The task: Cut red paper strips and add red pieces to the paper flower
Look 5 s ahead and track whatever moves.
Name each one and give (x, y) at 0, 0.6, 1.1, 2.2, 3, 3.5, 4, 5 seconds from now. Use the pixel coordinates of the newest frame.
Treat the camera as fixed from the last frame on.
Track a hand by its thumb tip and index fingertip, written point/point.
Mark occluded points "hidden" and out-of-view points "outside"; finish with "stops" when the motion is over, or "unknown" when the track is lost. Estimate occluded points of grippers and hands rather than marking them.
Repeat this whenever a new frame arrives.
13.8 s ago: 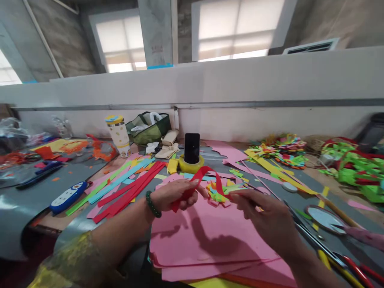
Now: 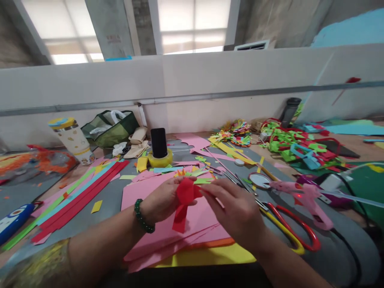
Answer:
red paper strip: (186, 194) (185, 183) (174, 188) (175, 190) (175, 194) (185, 205) (198, 203) (185, 198)
thin metal knife: (240, 192) (240, 192) (240, 192) (240, 192) (240, 192) hidden hidden (248, 192)
left hand: (196, 186)/(199, 183) (186, 173)/(194, 188) (177, 173)/(181, 176) (180, 176)/(182, 175) (184, 179)/(186, 178) (197, 203)/(202, 213) (198, 208)/(197, 224) (189, 193)/(194, 205)
right hand: (211, 188)/(205, 186) (208, 186)/(201, 184) (183, 198)/(185, 201) (174, 211)/(188, 205) (183, 200)/(197, 204) (194, 188)/(203, 179) (206, 189)/(212, 182) (264, 192)/(261, 196)

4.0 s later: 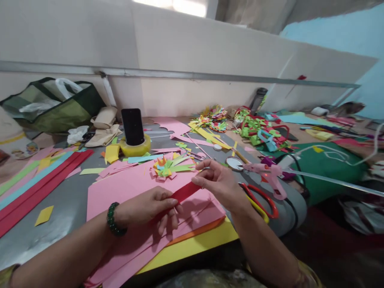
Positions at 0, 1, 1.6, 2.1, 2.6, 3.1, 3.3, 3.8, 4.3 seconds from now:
red paper strip: (183, 193) (168, 189) (165, 183) (172, 187) (175, 193) (169, 185) (177, 187) (163, 179) (155, 164)
thin metal knife: hidden (226, 173) (231, 181) (220, 183) (223, 187) (220, 179) hidden hidden hidden
left hand: (184, 199)/(182, 215) (173, 184)/(178, 195) (166, 172)/(175, 184) (176, 182)/(180, 195) (180, 190)/(179, 205) (177, 186)/(175, 193) (182, 196)/(179, 201) (169, 178)/(171, 184) (156, 169)/(164, 163)
right hand: (192, 178)/(197, 169) (241, 173)/(237, 176) (238, 188)/(233, 187) (227, 190)/(224, 193) (224, 189)/(221, 191) (224, 178)/(224, 177) (202, 179)/(202, 170) (207, 166)/(211, 168) (209, 180)/(210, 180)

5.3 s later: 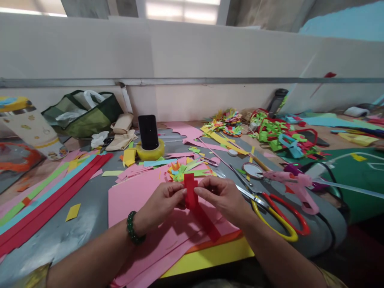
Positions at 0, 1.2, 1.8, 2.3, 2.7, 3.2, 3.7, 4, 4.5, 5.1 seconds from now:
red paper strip: (190, 191) (189, 194) (189, 197) (193, 193) (196, 214) (185, 189) (182, 185) (184, 186) (184, 186) (188, 193)
thin metal knife: (249, 194) (249, 194) (249, 194) (249, 194) (249, 194) (254, 189) (226, 199) (225, 199) (225, 198) (227, 185)
left hand: (193, 189)/(193, 201) (194, 193)/(193, 200) (192, 191)/(193, 203) (190, 190)/(188, 198) (200, 210)/(190, 226) (187, 184)/(188, 192) (184, 180)/(185, 189) (186, 180)/(187, 189) (186, 180)/(188, 189) (192, 188)/(189, 200)
right hand: (194, 188)/(197, 196) (193, 195)/(199, 200) (191, 200)/(197, 197) (201, 190)/(212, 185) (205, 207)/(209, 202) (249, 185)/(251, 191) (236, 210)/(231, 217) (232, 207)/(231, 218) (231, 207)/(229, 218) (232, 195)/(230, 205)

